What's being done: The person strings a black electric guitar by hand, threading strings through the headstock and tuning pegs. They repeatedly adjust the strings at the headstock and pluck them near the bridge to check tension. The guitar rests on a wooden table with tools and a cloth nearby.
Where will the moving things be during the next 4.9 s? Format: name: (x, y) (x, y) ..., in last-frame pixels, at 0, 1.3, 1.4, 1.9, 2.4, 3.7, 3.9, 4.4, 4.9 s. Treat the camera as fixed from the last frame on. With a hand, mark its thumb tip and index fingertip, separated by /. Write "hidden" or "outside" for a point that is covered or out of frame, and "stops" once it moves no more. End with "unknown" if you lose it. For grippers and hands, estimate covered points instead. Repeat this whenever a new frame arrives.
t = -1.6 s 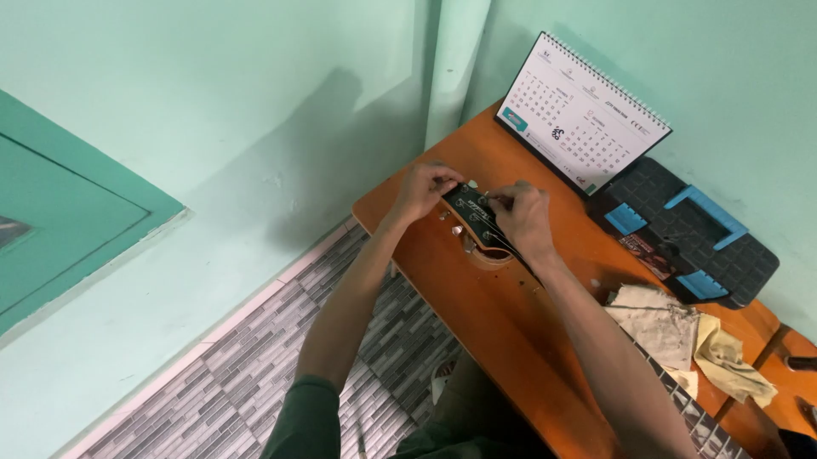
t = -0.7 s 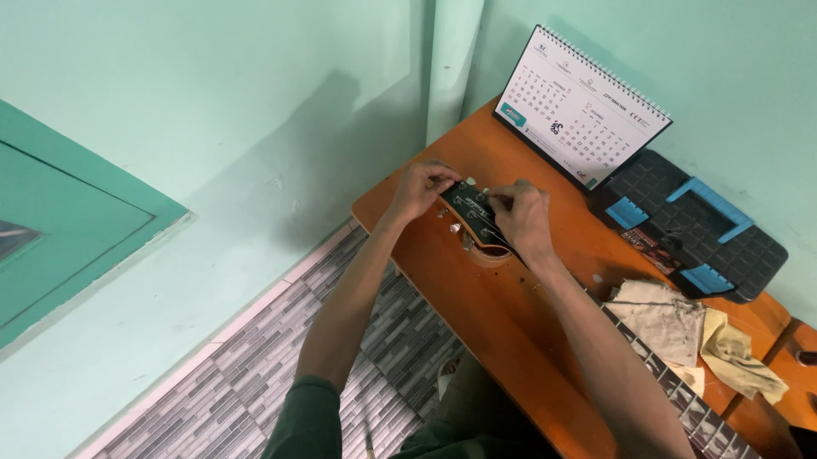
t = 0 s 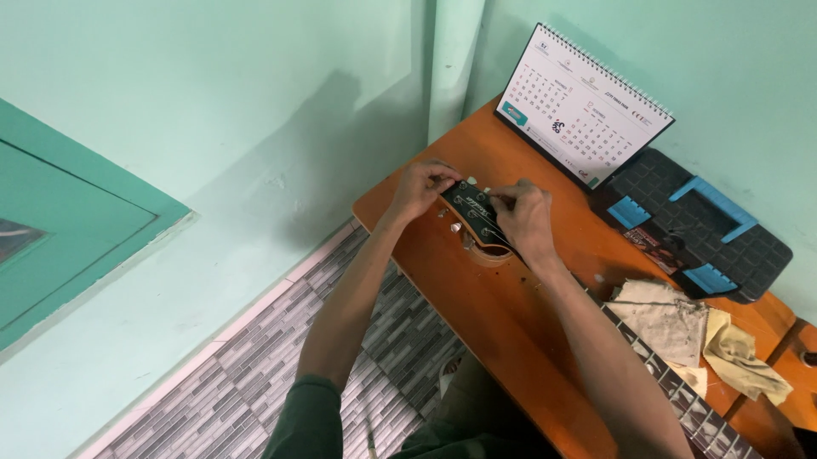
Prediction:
thin metal guitar string: (484, 205) (518, 235) (516, 234) (509, 229) (495, 227) stops
left hand: (454, 179)/(462, 179) (461, 179)/(456, 180) (459, 175)/(453, 182) (457, 178)/(453, 182) (426, 186)/(463, 164) (432, 175)/(458, 163) (445, 171)/(458, 158) (446, 172)/(470, 164) (457, 173)/(454, 175)
right hand: (497, 199)/(490, 192) (584, 295)/(580, 272) (602, 322)/(603, 303) (566, 235)/(563, 222) (468, 185)/(464, 181) (471, 183)/(466, 174) (469, 171)/(467, 185) (469, 168)/(471, 186) (467, 175)/(453, 165)

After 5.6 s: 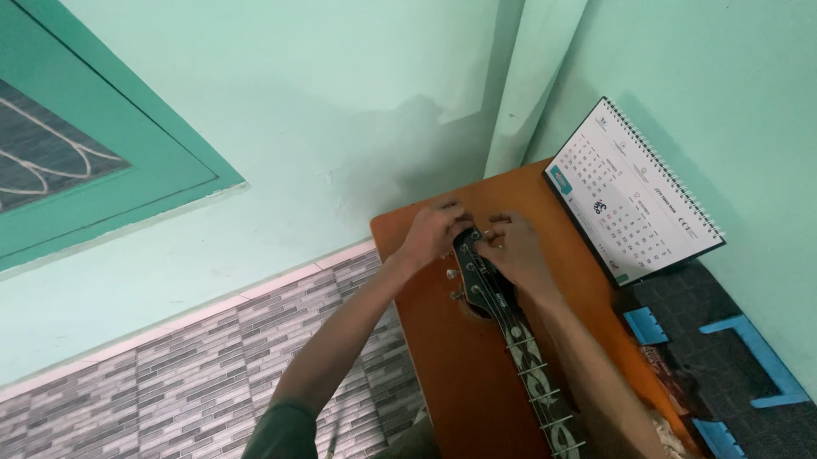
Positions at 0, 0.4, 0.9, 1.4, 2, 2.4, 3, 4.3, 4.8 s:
left hand: (471, 217)/(463, 223) (472, 233)/(473, 225) (473, 229)/(476, 223) (480, 236)/(481, 227) stops
right hand: (476, 242)/(484, 249) (476, 238)/(484, 246) (506, 223)/(499, 245) (474, 226)/(481, 239) (483, 229)/(484, 240) (491, 215)/(486, 234) (489, 223)/(487, 231) (484, 227)/(485, 234) (481, 225)/(486, 241)

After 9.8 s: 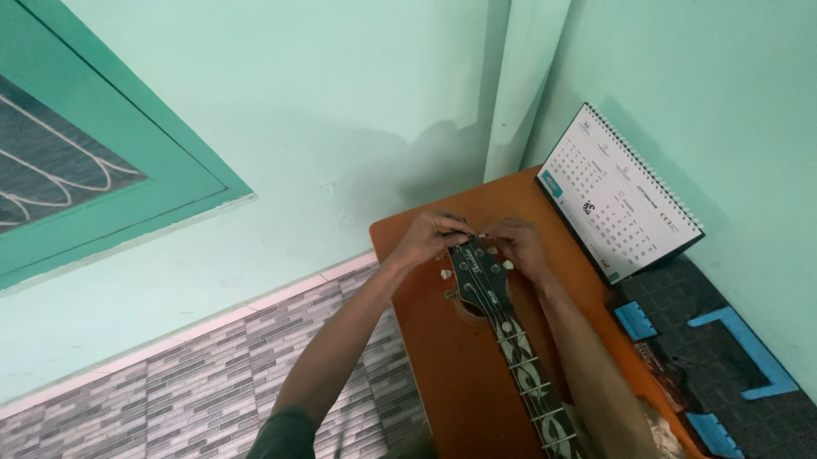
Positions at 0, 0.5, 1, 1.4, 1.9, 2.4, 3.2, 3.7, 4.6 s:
thin metal guitar string: (489, 289) (492, 289) (503, 304) (502, 307) outside outside outside outside outside
left hand: (471, 237)/(476, 228) (477, 241)/(482, 234) (492, 305)/(499, 289) (488, 306)/(496, 282) (493, 351)/(521, 335) outside outside outside outside
right hand: (486, 233)/(480, 228) (481, 222)/(482, 246) (479, 230)/(479, 244) (482, 236)/(484, 227) (574, 371)/(604, 395) outside outside outside outside

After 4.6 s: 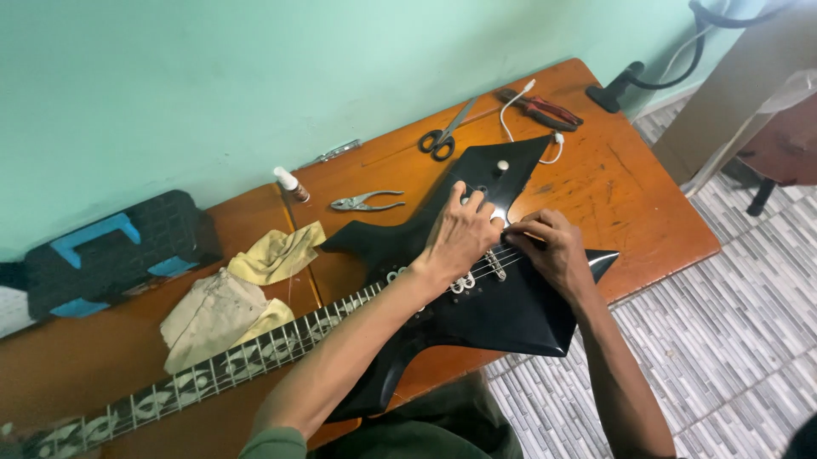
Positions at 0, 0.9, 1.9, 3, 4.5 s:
thin metal guitar string: (506, 229) (111, 403) (2, 451) (4, 451) outside
left hand: (477, 228)/(489, 229) outside outside outside outside
right hand: (510, 238)/(510, 233) (175, 341)/(178, 339) (37, 418)/(35, 413) (32, 417)/(29, 418) (28, 426)/(22, 423)

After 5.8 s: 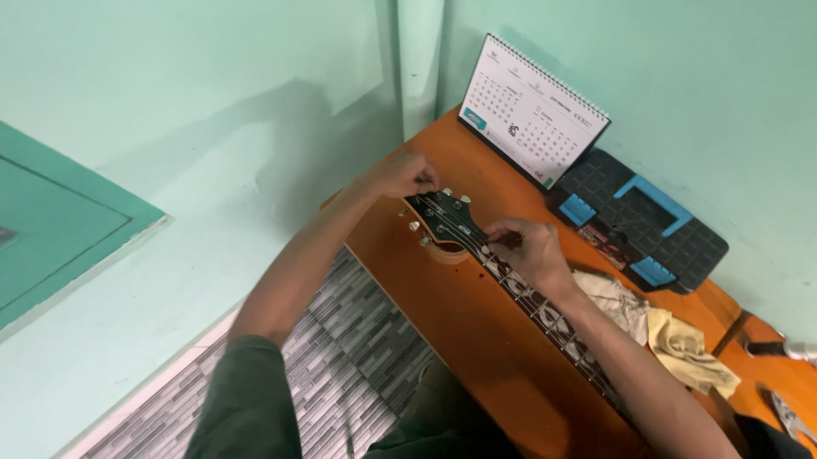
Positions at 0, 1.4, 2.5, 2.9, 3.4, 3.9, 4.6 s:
left hand: (438, 193)/(437, 189) (419, 183)/(428, 182) (436, 176)/(436, 182) (440, 172)/(441, 172) (438, 191)/(441, 187) stops
right hand: (490, 249)/(486, 234) (447, 190)/(442, 187) (436, 188)/(434, 184) (432, 182)/(431, 183) (434, 182)/(432, 186) (438, 176)/(436, 183) (442, 188)/(450, 197)

